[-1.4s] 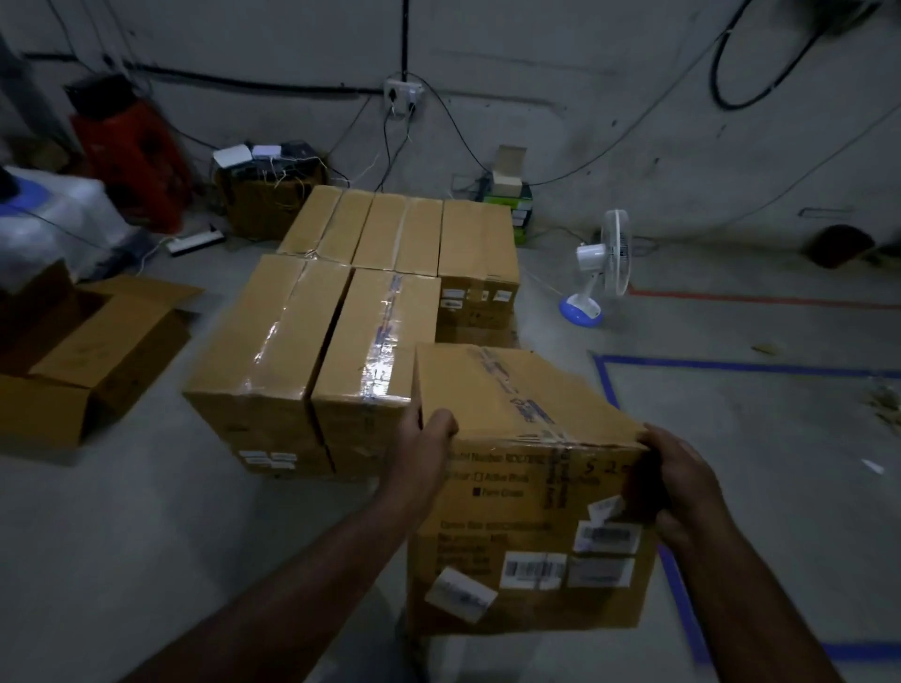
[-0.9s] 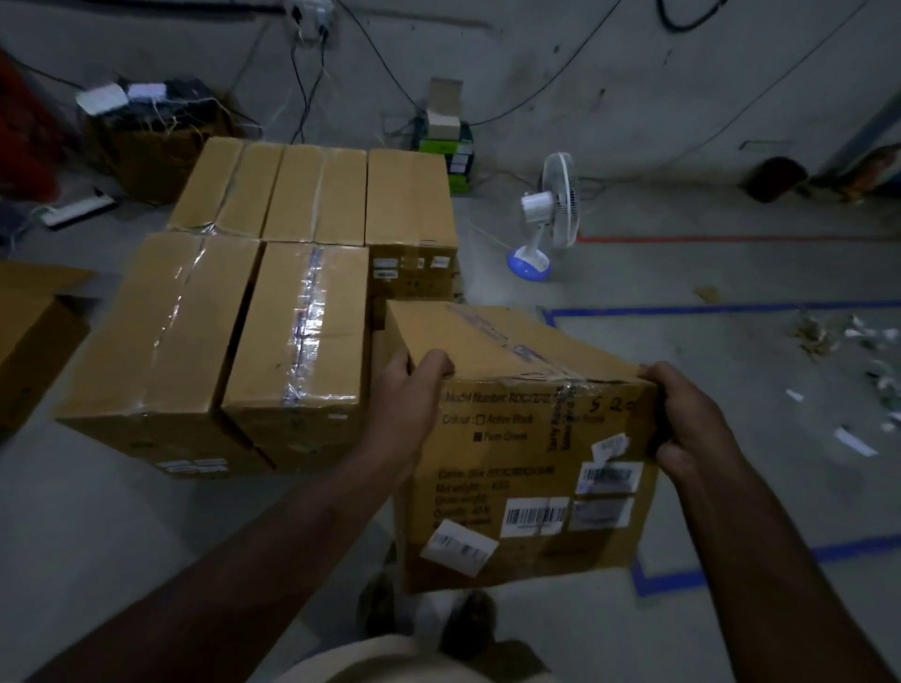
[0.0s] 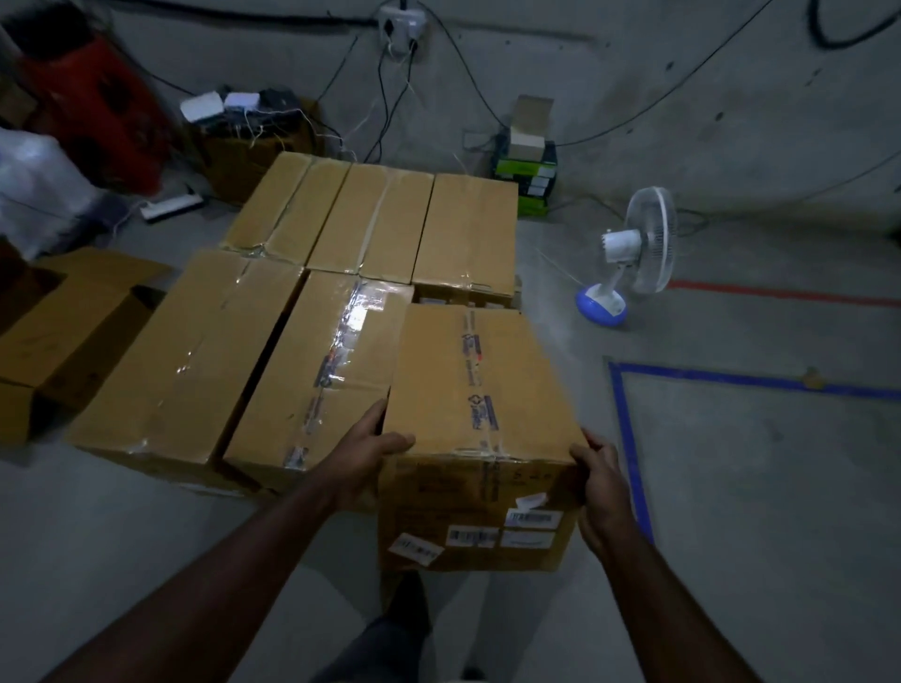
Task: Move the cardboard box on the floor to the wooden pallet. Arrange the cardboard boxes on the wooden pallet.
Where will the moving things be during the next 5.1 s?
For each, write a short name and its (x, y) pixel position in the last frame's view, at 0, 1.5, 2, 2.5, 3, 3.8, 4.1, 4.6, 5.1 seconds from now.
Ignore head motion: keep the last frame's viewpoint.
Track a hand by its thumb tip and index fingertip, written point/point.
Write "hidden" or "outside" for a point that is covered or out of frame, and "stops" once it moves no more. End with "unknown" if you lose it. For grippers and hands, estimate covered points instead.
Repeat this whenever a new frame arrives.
cardboard box with printed tape and barcode labels: (479, 415) (451, 381) stops
large cardboard box with clear tape: (190, 363) (190, 363) (190, 363) (190, 363) (190, 363) (190, 363) (215, 350) stops
left hand: (410, 442)/(410, 407) (387, 492)/(363, 442) (359, 480)/(375, 431) (374, 477)/(364, 442) (278, 499)/(274, 470) (109, 431)/(104, 401) (127, 410)/(107, 380) (125, 405)/(110, 384) (128, 404)/(112, 376)
right hand: (574, 450)/(576, 430) (473, 495)/(497, 438) (478, 496)/(478, 441) (435, 462)/(448, 428) (325, 475)/(318, 456) (160, 434)/(200, 412) (191, 411)/(226, 398) (193, 407)/(243, 407) (175, 423)/(242, 398)

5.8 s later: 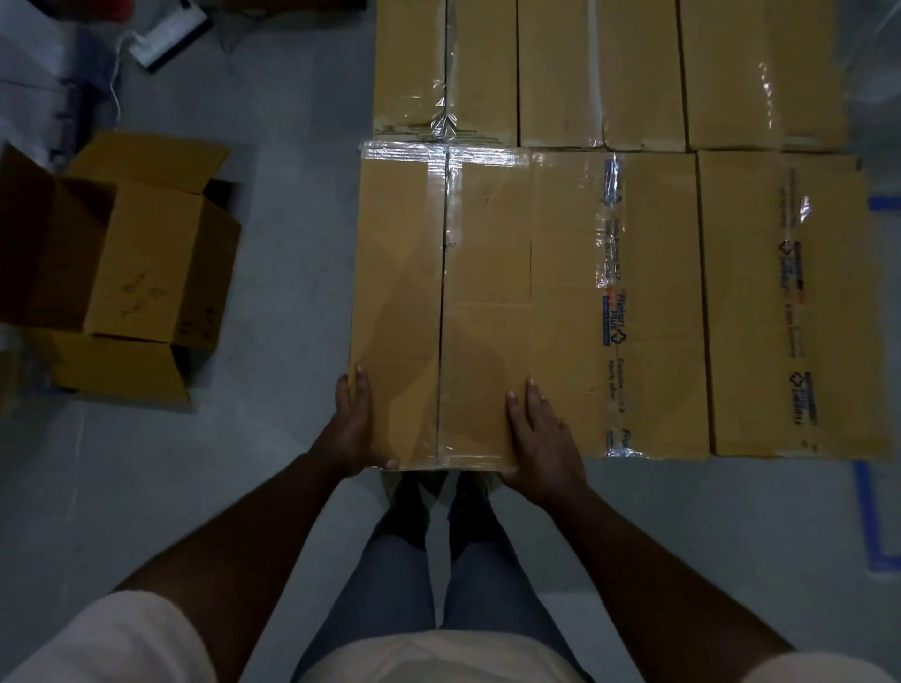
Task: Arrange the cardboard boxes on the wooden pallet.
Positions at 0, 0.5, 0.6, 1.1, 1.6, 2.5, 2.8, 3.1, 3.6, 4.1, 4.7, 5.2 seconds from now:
left hand: (405, 471)/(356, 361) (404, 483)/(374, 369) (403, 481)/(372, 369) (407, 480)/(375, 376) (408, 480)/(382, 417) (529, 474)/(533, 390) (526, 473)/(533, 391) (524, 467)/(534, 388) (535, 467)/(535, 390) (592, 470)/(608, 409) (625, 453)/(660, 390) (522, 454)/(548, 396)
right hand: (494, 478)/(515, 388) (495, 477)/(515, 394) (497, 477)/(515, 395) (500, 476)/(517, 397) (497, 462)/(511, 413) (570, 473)/(567, 411) (582, 466)/(569, 412) (578, 466)/(567, 412) (565, 482)/(553, 424) (678, 476)/(697, 418) (712, 463)/(712, 403) (644, 459)/(626, 406)

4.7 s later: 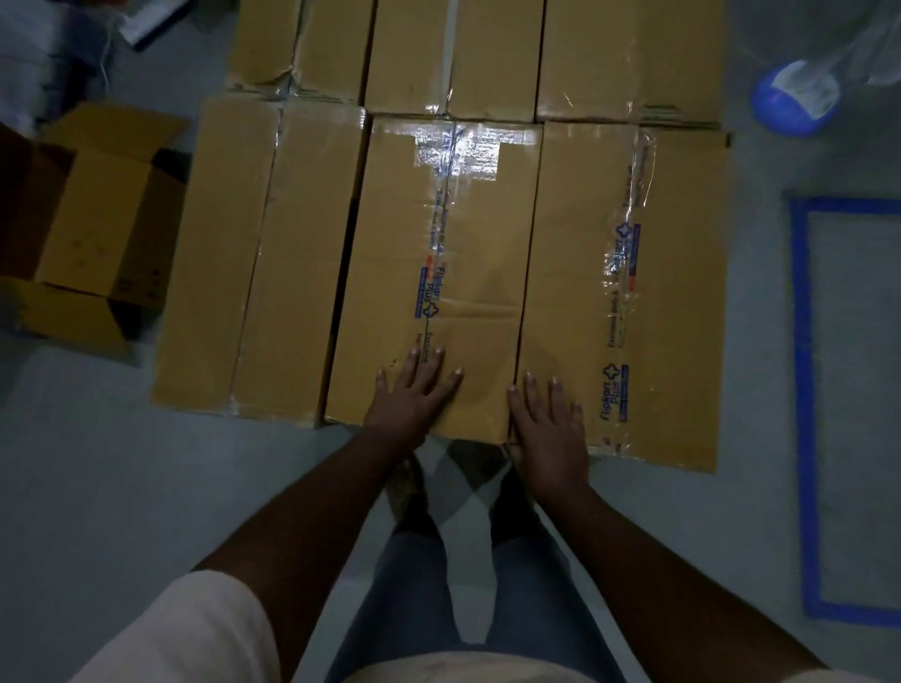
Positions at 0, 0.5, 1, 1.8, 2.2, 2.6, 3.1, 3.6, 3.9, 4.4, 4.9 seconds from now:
left hand: (421, 429)/(457, 367) (309, 417)/(340, 362) (311, 414)/(339, 373) (458, 440)/(481, 378) (492, 436)/(513, 379) (562, 465)/(547, 408) (708, 455)/(691, 404) outside outside/(878, 175) (761, 152)/(704, 96) (736, 141)/(662, 106)
right hand: (508, 451)/(518, 388) (430, 437)/(420, 381) (427, 442)/(419, 382) (540, 463)/(539, 402) (552, 464)/(538, 402) (661, 475)/(648, 443) (832, 448)/(811, 421) outside outside (844, 87)/(821, 106) (748, 68)/(690, 73)

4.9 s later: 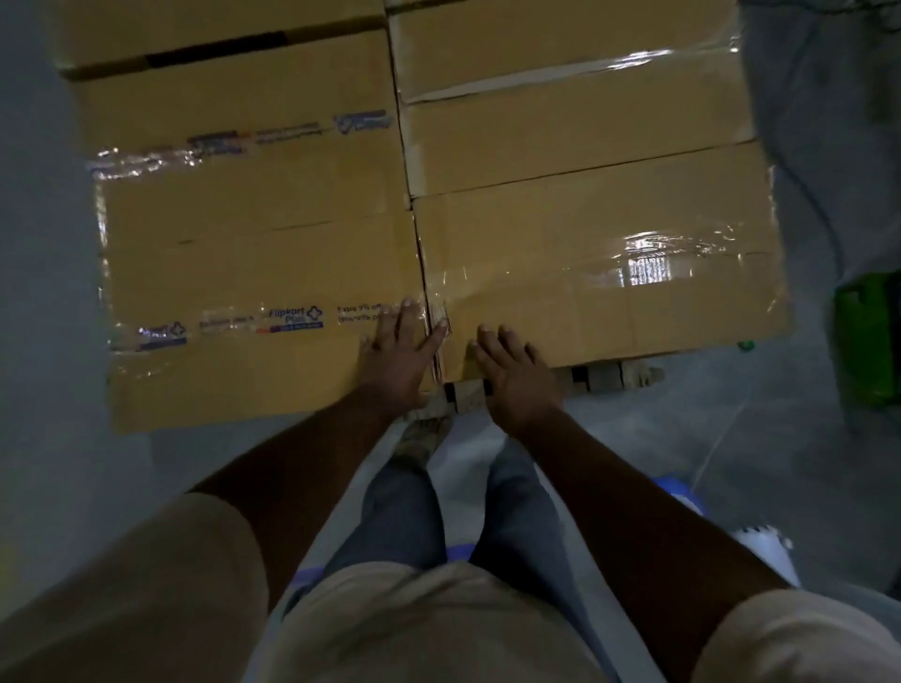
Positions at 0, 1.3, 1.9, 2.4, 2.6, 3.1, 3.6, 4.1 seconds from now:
left hand: (425, 400)/(439, 320) (382, 404)/(366, 336) (558, 371)/(551, 337) (729, 351)/(706, 322) (740, 342)/(720, 315) (775, 325)/(746, 305) (829, 392)/(814, 382) (813, 431)/(777, 430)
right hand: (491, 393)/(475, 338) (435, 393)/(434, 332) (690, 358)/(686, 333) (871, 297)/(850, 279) outside/(893, 277) outside outside/(882, 281) (860, 339)/(823, 336)

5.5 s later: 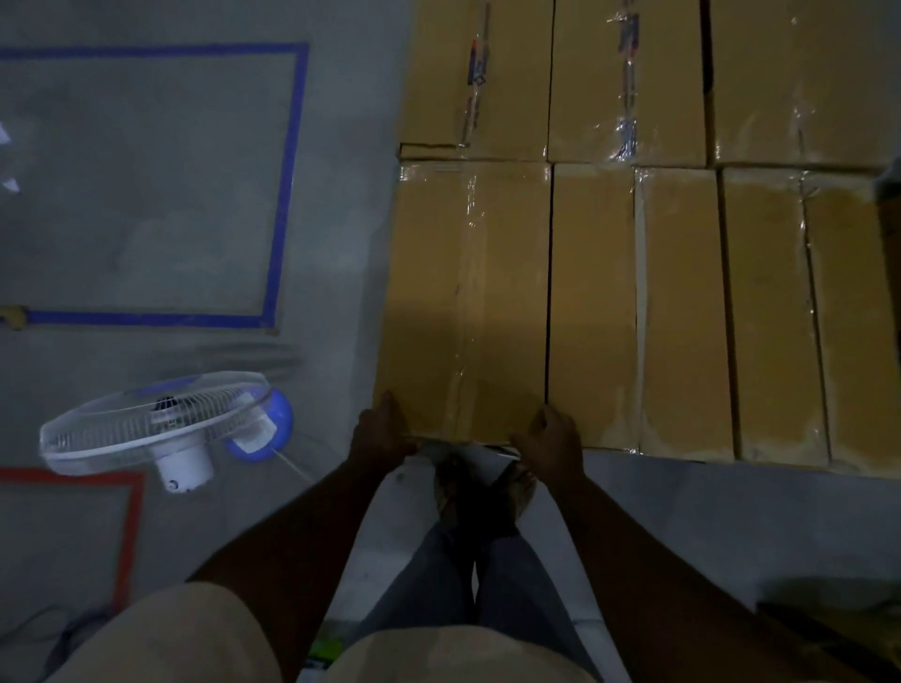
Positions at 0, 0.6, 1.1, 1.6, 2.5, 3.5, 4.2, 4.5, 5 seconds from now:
left hand: (422, 448)/(380, 396) (421, 447)/(389, 419) (532, 450)/(519, 396) (619, 442)/(575, 392) (678, 450)/(657, 394) (762, 465)/(746, 391) (817, 449)/(796, 413) outside outside
right hand: (508, 438)/(530, 430) (494, 443)/(527, 416) (591, 430)/(603, 406) (686, 443)/(710, 427) (765, 437)/(770, 414) (801, 467)/(851, 421) outside outside outside

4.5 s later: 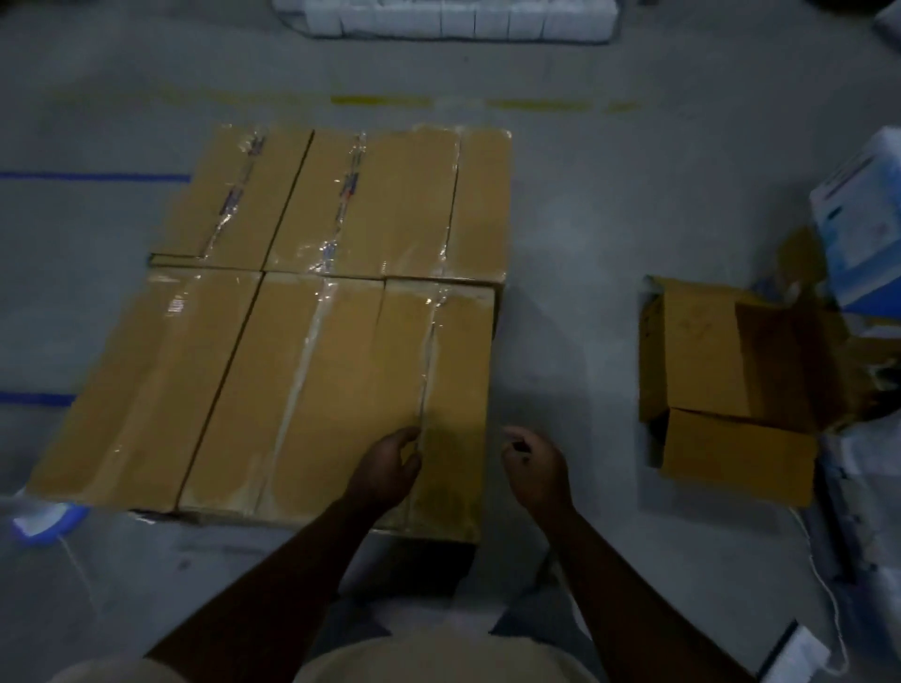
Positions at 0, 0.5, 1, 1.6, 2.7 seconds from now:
left hand: (419, 458)/(416, 433) (530, 404)/(515, 386) (506, 303)/(484, 298) (512, 282)/(453, 287) (501, 273)/(450, 283)
right hand: (506, 448)/(503, 433) (598, 376)/(588, 365) (543, 269)/(529, 266) (518, 257)/(472, 241) (501, 256)/(452, 249)

